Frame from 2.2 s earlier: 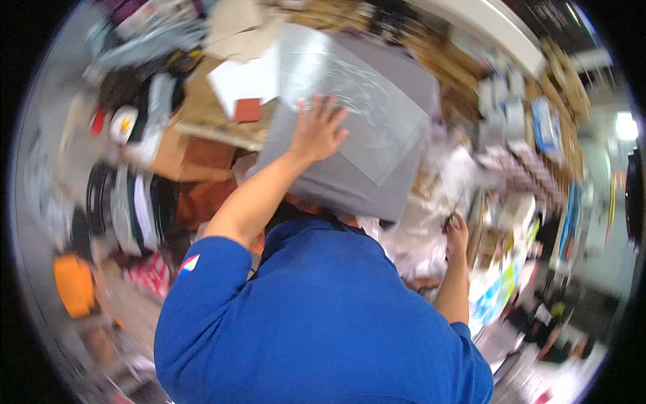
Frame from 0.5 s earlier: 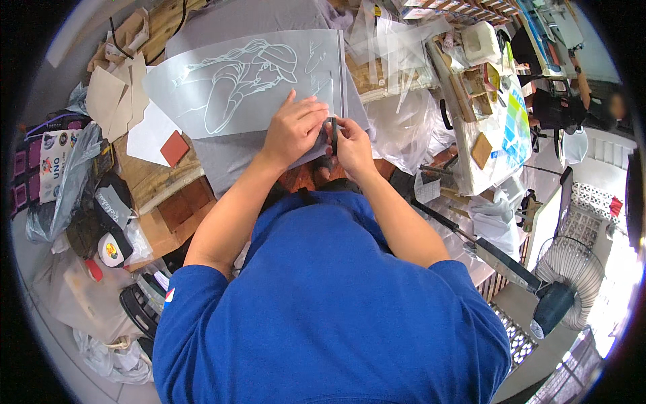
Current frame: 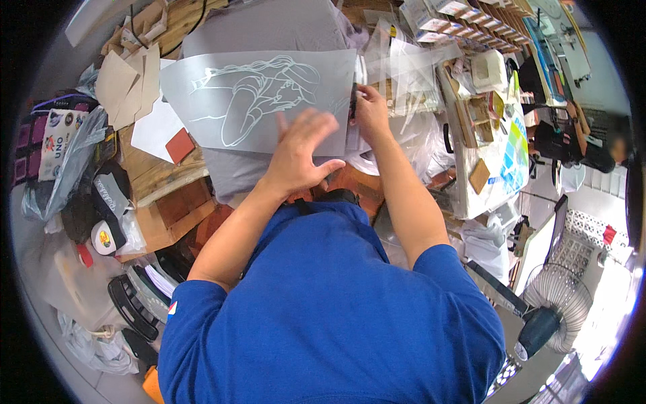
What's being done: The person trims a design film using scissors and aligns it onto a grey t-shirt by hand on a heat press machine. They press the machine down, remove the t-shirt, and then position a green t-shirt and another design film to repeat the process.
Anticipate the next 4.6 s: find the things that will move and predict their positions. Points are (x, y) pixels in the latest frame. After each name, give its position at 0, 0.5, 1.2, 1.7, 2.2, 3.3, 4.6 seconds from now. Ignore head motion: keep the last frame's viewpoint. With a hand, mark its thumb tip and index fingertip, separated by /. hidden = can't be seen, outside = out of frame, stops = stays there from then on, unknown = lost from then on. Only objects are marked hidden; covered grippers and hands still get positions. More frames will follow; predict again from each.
translucent design film with line drawing of a woman: (262, 101) (280, 71) (277, 75) (277, 81) (278, 90) (277, 94) (273, 108)
black-handled scissors: (353, 93) (375, 158) (327, 170) (330, 139) (334, 117) (341, 173) (333, 134)
left hand: (330, 145)/(325, 126) (270, 98)/(266, 79) (313, 131)/(318, 124) (315, 142)/(319, 136) (315, 158)/(319, 153) (269, 118)/(270, 84) (320, 141)/(323, 134)
right hand: (355, 92)/(352, 86) (375, 170)/(375, 153) (320, 175)/(323, 164) (325, 145)/(323, 147) (334, 123)/(328, 120) (341, 187)/(337, 175) (329, 141)/(327, 137)

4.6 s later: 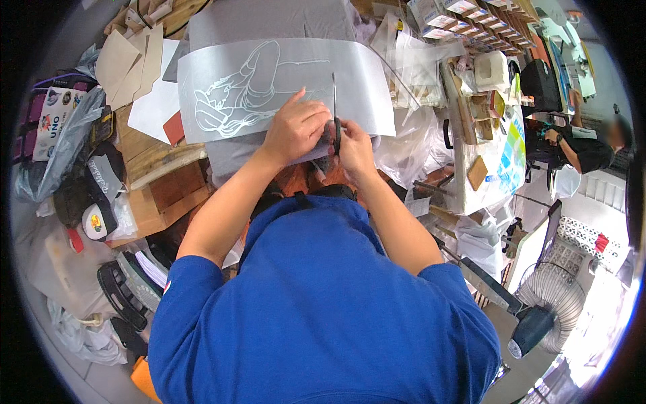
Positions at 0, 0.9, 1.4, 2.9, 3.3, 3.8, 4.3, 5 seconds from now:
translucent design film with line drawing of a woman: (278, 87) (270, 60) (271, 63) (276, 80) (272, 80) (275, 59) (257, 69) (271, 66)
black-handled scissors: (336, 119) (349, 163) (333, 150) (333, 85) (337, 52) (431, 81) (396, 84) (400, 86)
left hand: (323, 123)/(327, 117) (274, 100)/(268, 71) (317, 126)/(317, 108) (316, 146)/(322, 139) (312, 155)/(316, 147) (220, 143)/(219, 137) (233, 143)/(235, 146) (242, 137)/(237, 111)
right hand: (332, 125)/(329, 122) (350, 176)/(347, 163) (331, 163)/(330, 151) (333, 92)/(328, 87) (334, 55)/(328, 53) (428, 82)/(433, 74) (406, 103)/(404, 94) (313, 117)/(319, 81)

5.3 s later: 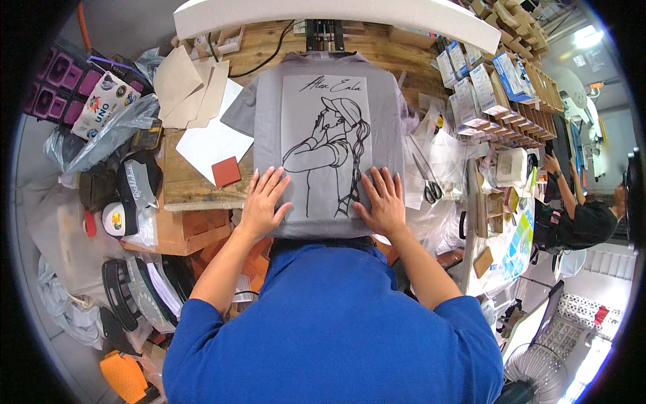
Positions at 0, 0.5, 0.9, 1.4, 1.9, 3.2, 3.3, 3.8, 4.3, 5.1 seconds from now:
left hand: (289, 205)/(289, 180) (287, 205)/(288, 182) (307, 67)/(312, 60) (315, 51)/(319, 46) (280, 191)/(280, 179) (288, 195)/(286, 180) (273, 167)/(270, 156) (223, 148)/(226, 141) (226, 144)/(226, 135) (220, 159)/(224, 137)
right hand: (357, 204)/(365, 175) (355, 207)/(363, 179) (356, 208)/(363, 181) (355, 212)/(362, 184) (357, 206)/(365, 178) (371, 185)/(382, 163) (392, 155)/(400, 147) (420, 130)/(416, 123) (426, 130)/(426, 115) (434, 132)/(435, 116)

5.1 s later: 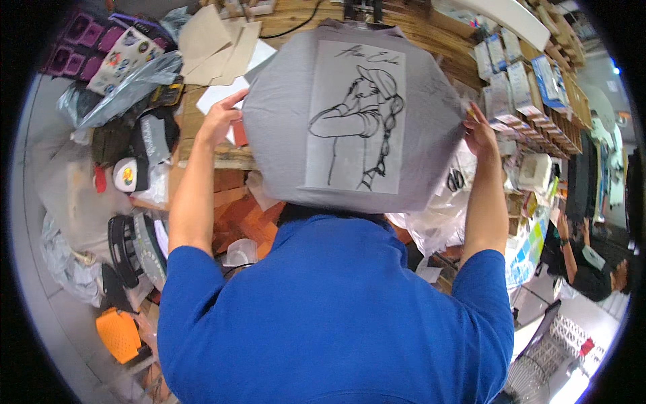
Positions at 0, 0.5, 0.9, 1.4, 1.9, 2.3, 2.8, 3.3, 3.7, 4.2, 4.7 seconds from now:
translucent design film with line drawing of a woman: (356, 115) (358, 112) (362, 97) (366, 62) (380, 20) (363, 51) (366, 52) (365, 51) (366, 53) (365, 63) (364, 81)
grey t-shirt: (353, 119) (357, 115) (360, 103) (363, 77) (365, 71) (361, 69) (361, 69) (361, 69) (361, 69) (358, 81) (355, 104)
left hand: (242, 116)/(248, 95) (308, 182)/(312, 169) (312, 168)/(316, 155) (310, 125)/(312, 103) (297, 130)/(286, 106) (321, 110)/(323, 96) (322, 108)/(323, 94) (321, 110)/(324, 95) (321, 115)/(324, 99) (311, 116)/(311, 101) (267, 98)/(274, 100)
right hand: (464, 121)/(467, 106) (388, 195)/(394, 176) (391, 178)/(395, 160) (414, 130)/(420, 115) unknown

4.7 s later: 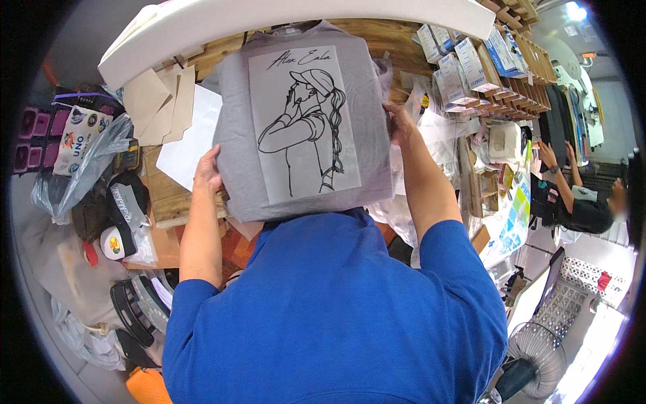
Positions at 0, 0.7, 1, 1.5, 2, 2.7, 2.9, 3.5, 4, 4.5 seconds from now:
translucent design film with line drawing of a woman: (303, 122) (303, 122) (303, 122) (303, 122) (303, 122) (303, 122) (265, 91) (290, 89) (288, 88) (289, 94)
grey t-shirt: (304, 125) (300, 124) (304, 121) (303, 111) (301, 93) (297, 98) stops
left hand: (217, 144)/(226, 142) (197, 155)/(199, 132) (216, 180)/(211, 164) (241, 200)/(238, 176) (238, 176)/(237, 153) (260, 159)/(252, 133) (255, 127)/(248, 111) (267, 128)/(260, 108) (269, 132)/(261, 111) (270, 133)/(262, 111)
right hand: (383, 101)/(371, 110) (411, 89)/(413, 79) (406, 111)/(409, 109) (407, 133)/(410, 131) unknown

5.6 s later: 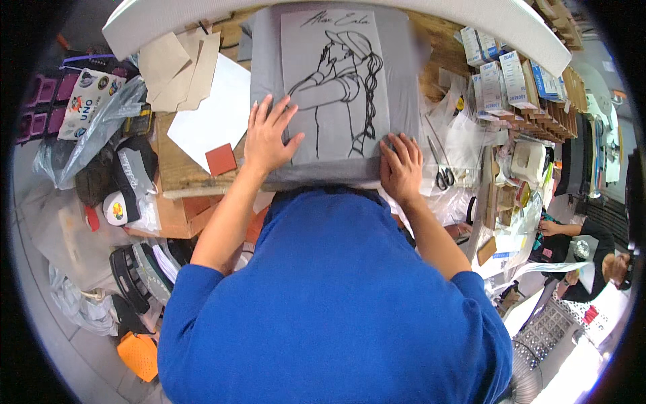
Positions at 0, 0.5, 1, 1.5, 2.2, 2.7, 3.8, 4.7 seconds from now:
grey t-shirt: (334, 95) (335, 96) (335, 101) (331, 103) (332, 92) (329, 82) hidden (356, 312)
red and white heat press top plate with handle: (341, 2) (341, 2) (341, 2) (341, 2) outside outside (317, 57) (339, 327)
left hand: (298, 135)/(294, 108) (244, 78)/(244, 76) (231, 105)/(234, 102) (208, 126)/(208, 101) (254, 180)/(256, 162) (256, 157)/(257, 138) (231, 119)/(241, 105) (345, 347)/(356, 352)
right hand: (386, 157)/(382, 142) (424, 95)/(416, 96) (435, 87)/(431, 83) (448, 90)/(453, 68) unknown

